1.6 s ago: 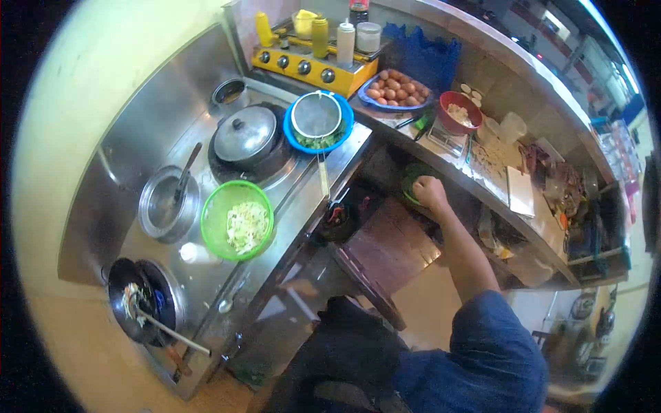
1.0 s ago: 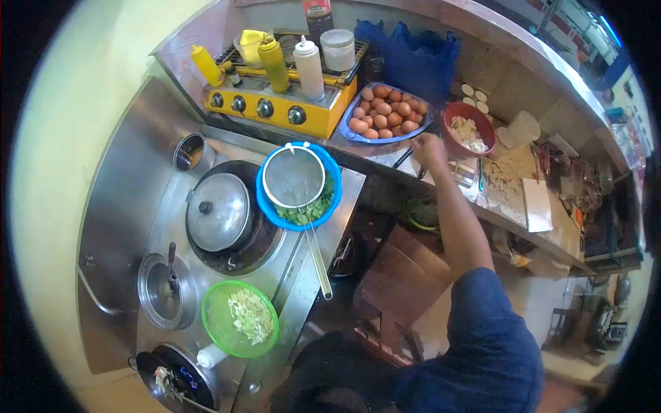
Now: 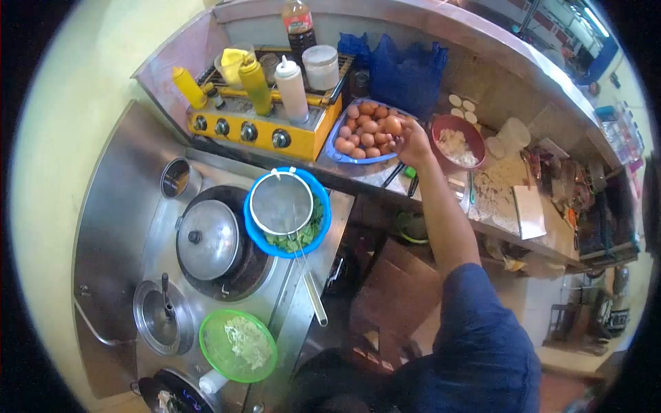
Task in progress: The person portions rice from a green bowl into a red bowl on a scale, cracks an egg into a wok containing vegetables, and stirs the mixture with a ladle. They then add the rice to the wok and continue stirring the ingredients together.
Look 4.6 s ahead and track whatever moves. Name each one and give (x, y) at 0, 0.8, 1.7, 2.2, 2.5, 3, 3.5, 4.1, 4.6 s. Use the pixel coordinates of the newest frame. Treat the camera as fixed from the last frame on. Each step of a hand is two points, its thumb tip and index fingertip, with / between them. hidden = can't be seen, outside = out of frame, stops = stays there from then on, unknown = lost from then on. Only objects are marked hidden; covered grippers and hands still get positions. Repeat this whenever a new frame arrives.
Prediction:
brown egg: (393, 125) (281, 327) (215, 412) outside outside outside outside outside outside
left hand: (278, 377)/(276, 367) outside outside unknown
right hand: (401, 120)/(389, 119) (277, 329)/(273, 318) outside/(210, 404) outside outside outside outside outside outside

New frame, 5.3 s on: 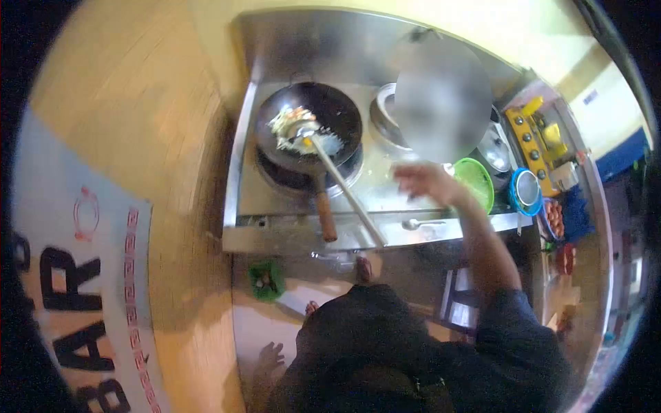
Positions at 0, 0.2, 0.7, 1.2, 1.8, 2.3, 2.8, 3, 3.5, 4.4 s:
long steel ladle: (339, 180) (339, 180) (339, 180) (339, 180) (355, 152) (356, 161) (365, 144) (346, 165) (336, 162) (355, 161)
left hand: (277, 344)/(272, 340) (295, 304)/(292, 293) (408, 144)/(408, 143) (388, 124)/(403, 130) (307, 273)/(315, 273) (313, 254)/(314, 257) (264, 333)/(266, 331) (263, 337)/(265, 337) (268, 313)/(272, 315) (287, 300)/(283, 291)
right hand: (405, 185)/(395, 172) (411, 113)/(411, 108) (394, 127)/(395, 126) (397, 135)/(397, 141) (385, 210)/(386, 186) (403, 207)/(400, 184) (389, 189)/(387, 171) (369, 197)/(367, 187) (366, 203)/(364, 186) (392, 209)/(389, 186)

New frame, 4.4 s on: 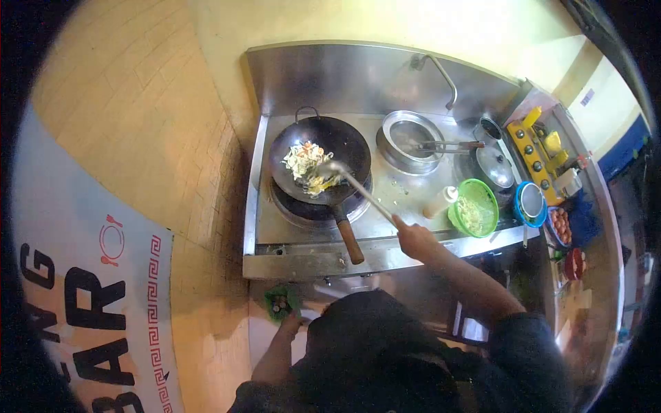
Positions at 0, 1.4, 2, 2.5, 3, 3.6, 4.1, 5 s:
long steel ladle: (365, 193) (358, 185) (356, 215) (369, 215) (347, 208) (298, 211) (293, 204) (335, 214)
red plastic bowl: (574, 264) (574, 264) (574, 264) (580, 261) (568, 227) (348, 122) (353, 117) (574, 266)
left hand: (304, 323)/(301, 314) (326, 324)/(325, 312) (381, 234)/(377, 243) (407, 215)/(400, 222) (376, 238)/(370, 245) (309, 264)/(303, 265) (304, 261)/(297, 259) (377, 229)/(373, 235)
right hand: (400, 236)/(396, 215) (386, 234)/(381, 211) (509, 248)/(508, 245) (581, 260)/(577, 259) (569, 243)/(571, 239) (370, 143)/(354, 119) (372, 141)/(364, 113) (571, 275)/(571, 275)

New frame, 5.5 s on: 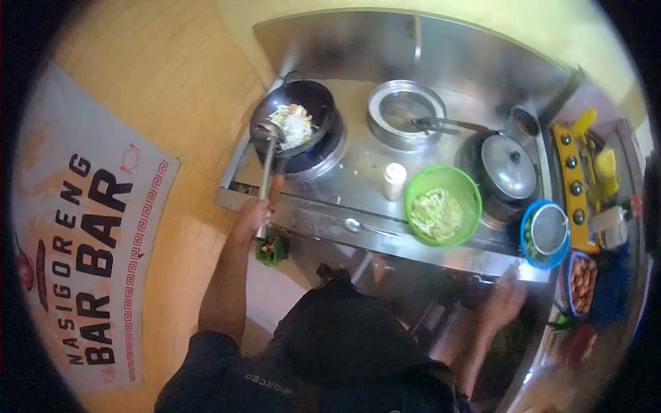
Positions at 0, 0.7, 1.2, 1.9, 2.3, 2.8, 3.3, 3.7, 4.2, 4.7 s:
long steel ladle: (266, 173) (233, 124) (245, 109) (234, 125) (249, 112) (242, 125) (254, 114) (236, 124) (247, 111) (245, 132)
left hand: (268, 201)/(270, 205) (260, 129)/(255, 136) (271, 109)/(266, 120) (255, 133)/(251, 141) (274, 119)/(272, 123) (268, 135)/(263, 139) (275, 123)/(272, 128) (260, 128)/(254, 135) (270, 112)/(269, 120) (269, 138)/(263, 142)
right hand: (498, 280)/(512, 272) (199, 147)/(212, 137) (220, 116)/(224, 115) (208, 145)/(210, 142) (224, 124)/(226, 122) (216, 144)/(217, 141) (232, 133)/(234, 132) (213, 139)/(216, 138) (225, 125)/(226, 123) (220, 149)/(221, 145)

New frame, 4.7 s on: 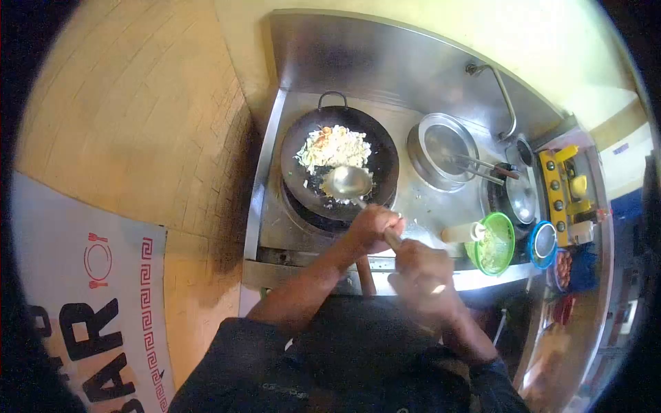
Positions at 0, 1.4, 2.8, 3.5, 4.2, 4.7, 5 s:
long steel ladle: (382, 227) (377, 198) (376, 194) (369, 236) (387, 218) (399, 212) (390, 174)
left hand: (403, 227)/(386, 229) (398, 198)/(380, 199) (395, 191)/(379, 195) (388, 235)/(375, 235) (403, 221)/(391, 220) (373, 272)/(364, 267) (348, 296)/(346, 292)
right hand: (389, 274)/(404, 274) (388, 238)/(407, 243) (385, 234)/(402, 240) (381, 289)/(399, 290) (398, 275)/(413, 271) (432, 258)/(428, 232) (411, 213)/(409, 191)

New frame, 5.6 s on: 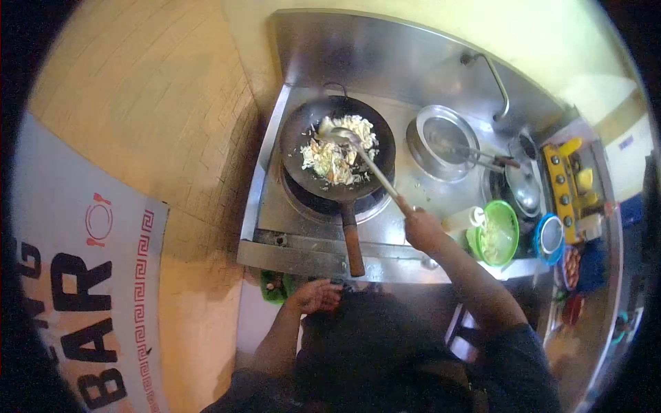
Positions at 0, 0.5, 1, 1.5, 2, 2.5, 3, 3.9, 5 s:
long steel ladle: (381, 179) (402, 204) (400, 174) (376, 192) (389, 208) (392, 224) (390, 216) (400, 192) (370, 200)
black wok with wooden handle: (338, 148) (346, 168) (339, 155) (349, 153) (356, 164) (355, 156) (355, 167) (337, 154) (330, 150)
left hand: (327, 278)/(338, 289) (368, 258)/(363, 267) (350, 243)/(348, 249) (344, 239)/(339, 245) (350, 242)/(345, 252) (348, 236)/(344, 245) (357, 242)/(349, 251) (354, 248)/(351, 247) (348, 247)/(345, 247)
right hand: (412, 226)/(402, 198) (445, 241)/(427, 216) (420, 224)/(419, 200) (389, 223)/(388, 209) (395, 248)/(392, 237) (393, 254)/(393, 234) (390, 239)/(392, 218) (433, 239)/(426, 215) (392, 229)/(394, 222)

